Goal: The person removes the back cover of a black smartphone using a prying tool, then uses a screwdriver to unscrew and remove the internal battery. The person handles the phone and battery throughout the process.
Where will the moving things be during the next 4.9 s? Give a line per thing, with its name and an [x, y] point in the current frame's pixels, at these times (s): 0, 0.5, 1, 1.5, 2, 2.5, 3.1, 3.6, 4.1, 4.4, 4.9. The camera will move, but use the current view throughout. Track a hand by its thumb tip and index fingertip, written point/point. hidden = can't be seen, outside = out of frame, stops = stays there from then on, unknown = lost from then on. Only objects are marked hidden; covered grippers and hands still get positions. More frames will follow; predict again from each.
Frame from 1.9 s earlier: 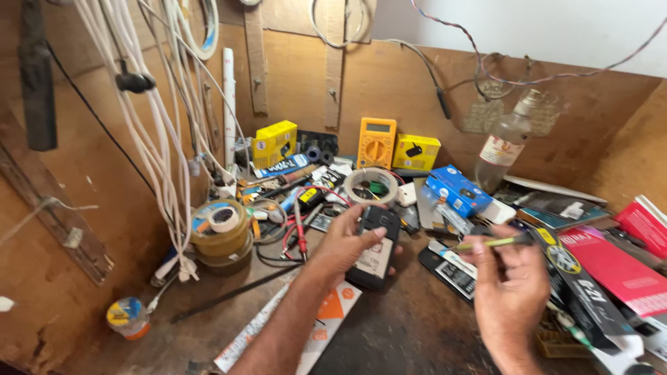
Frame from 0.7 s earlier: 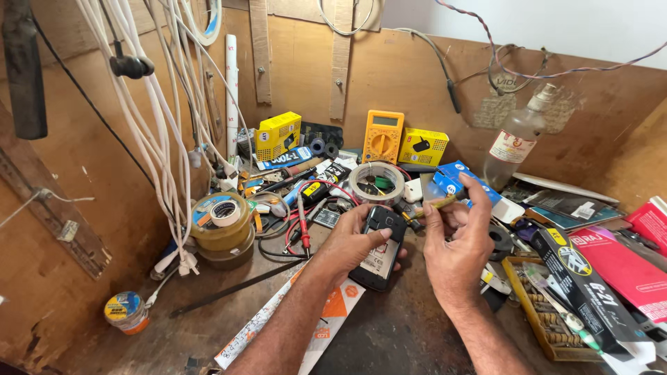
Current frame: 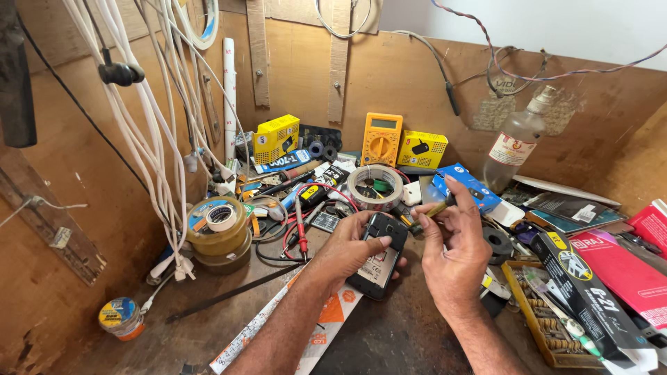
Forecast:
yellow-green precision screwdriver: [432, 211] [431, 213] [427, 216] [424, 226] [425, 228] [429, 235] [423, 239] [419, 242] [415, 242] [429, 225] [422, 208]
right hand: [420, 218]/[448, 179] [420, 217]/[445, 186] [418, 221]/[439, 193] [422, 220]/[442, 220] [417, 236]/[425, 227] [426, 240]/[433, 235] [431, 253]/[431, 247] [426, 244]/[427, 239] [432, 250]/[430, 238] [414, 230]/[415, 193] [403, 210]/[432, 175]

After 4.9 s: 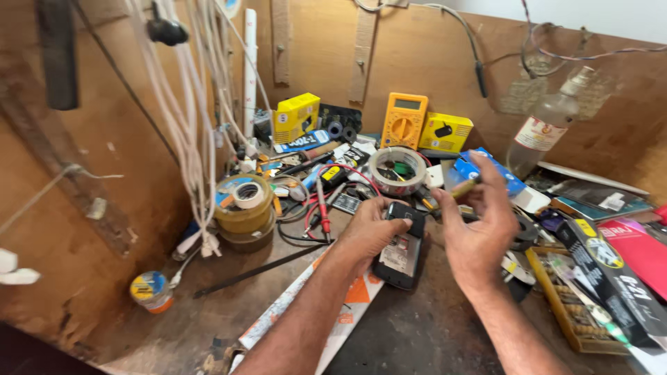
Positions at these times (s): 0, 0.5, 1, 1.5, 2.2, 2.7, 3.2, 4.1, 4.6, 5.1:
left hand: [409, 224]/[407, 210] [407, 225]/[406, 211] [409, 225]/[411, 211] [410, 230]/[409, 213] [414, 228]/[408, 210] [413, 229]/[408, 210] [415, 230]/[411, 212] [418, 235]/[414, 214] [417, 231]/[415, 212] [416, 230]/[412, 210]
right hand: [436, 194]/[470, 159] [434, 196]/[464, 160] [445, 196]/[472, 165] [453, 195]/[479, 164] [460, 190]/[489, 161] [465, 192]/[491, 161] [462, 198]/[491, 168] [456, 192]/[485, 169] [458, 189]/[484, 169] [455, 190]/[479, 170]

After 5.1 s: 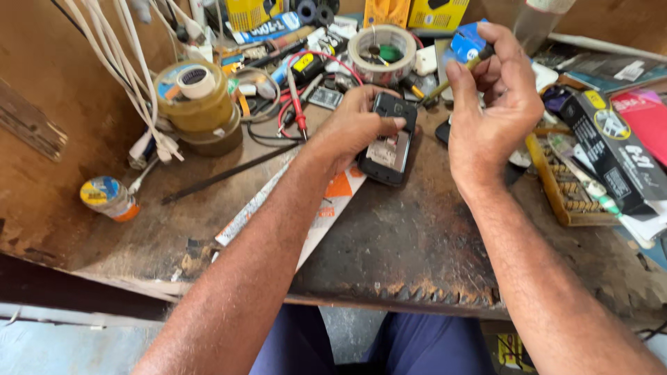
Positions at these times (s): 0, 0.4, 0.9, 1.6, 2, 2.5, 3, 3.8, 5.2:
black smartphone: [389, 139] [389, 140] [390, 142] [389, 144] [391, 144] [390, 145] [396, 120] hidden [394, 148]
yellow-green precision screwdriver: [456, 75] [458, 75] [464, 74] [465, 71] [465, 73] [477, 71] [471, 87] [484, 82] [451, 56]
left hand: [404, 123]/[400, 101] [406, 124]/[398, 98] [405, 125]/[399, 101] [406, 127]/[397, 104] [405, 128]/[397, 103] [406, 126]/[401, 101] [416, 98]/[403, 78] [419, 113]/[426, 116] [410, 130]/[409, 102]
right hand: [451, 62]/[482, 26] [454, 67]/[490, 21] [463, 61]/[501, 15] [461, 59]/[500, 8] [466, 61]/[504, 15] [480, 71]/[537, 10] [471, 92]/[510, 29] [487, 82]/[533, 33] [448, 55]/[500, 3]

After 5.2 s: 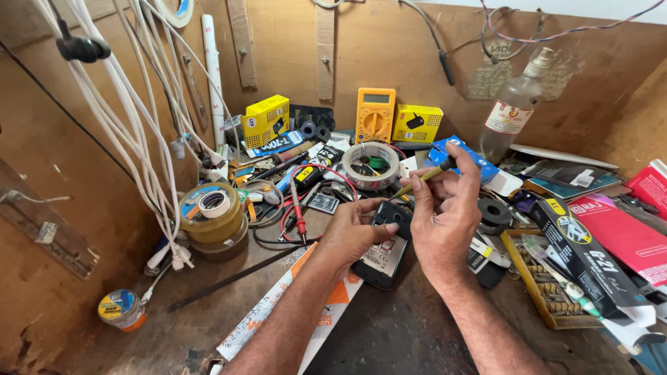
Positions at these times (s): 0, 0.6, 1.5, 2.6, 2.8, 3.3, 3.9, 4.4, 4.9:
yellow-green precision screwdriver: [419, 180] [400, 182] [396, 182] [398, 181] [396, 183] [400, 181] [398, 180] [400, 179] [409, 197]
right hand: [417, 178]/[450, 146] [395, 182]/[418, 150] [387, 183]/[411, 142] [385, 190]/[409, 147] [381, 193]/[409, 151] [385, 185]/[408, 148] [381, 189]/[405, 152] [383, 187]/[407, 148] [406, 195]/[416, 187]

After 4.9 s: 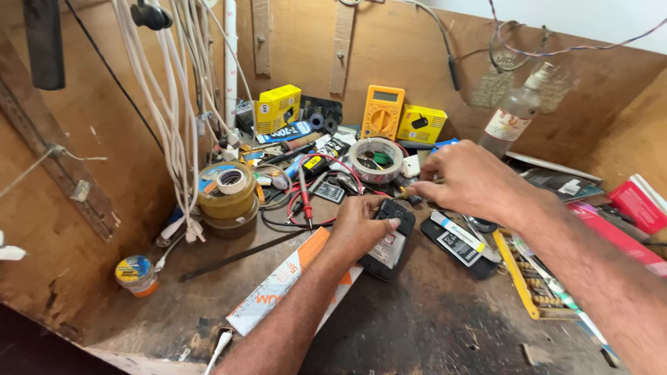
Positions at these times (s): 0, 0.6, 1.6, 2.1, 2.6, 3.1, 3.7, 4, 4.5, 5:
yellow-green precision screwdriver: [418, 190] [395, 192] [401, 194] [404, 193] [407, 192] [406, 175] [414, 174] [410, 180] [408, 176] [403, 183]
right hand: [415, 187]/[424, 181] [398, 192]/[404, 187] [405, 199]/[412, 195] [411, 207]/[411, 199] [407, 194]/[403, 185] [390, 178]/[413, 152] [400, 179]/[429, 140] [414, 172]/[431, 144] [407, 174]/[427, 145] [400, 171]/[417, 149]

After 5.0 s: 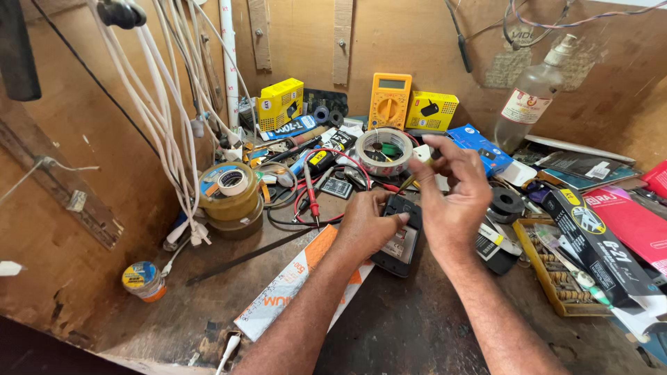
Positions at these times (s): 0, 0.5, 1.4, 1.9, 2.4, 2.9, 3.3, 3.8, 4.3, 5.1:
yellow-green precision screwdriver: [416, 174] [423, 174] [427, 169] [420, 163] [417, 162] [418, 163] [421, 164] [443, 166] [468, 173] [490, 182]
left hand: [406, 219]/[401, 204] [408, 220]/[403, 203] [404, 218]/[395, 198] [402, 224]/[399, 194] [401, 225]/[399, 195] [401, 224]/[401, 196] [401, 224]/[400, 196] [399, 223]/[399, 194] [397, 222]/[395, 187] [396, 221]/[394, 187]
right hand: [412, 161]/[430, 135] [427, 160]/[440, 134] [433, 160]/[451, 129] [422, 155]/[438, 126] [411, 160]/[439, 122] [406, 165]/[439, 122] [408, 165]/[437, 126] [439, 168]/[472, 129] [462, 178]/[494, 138] [481, 180]/[483, 176]

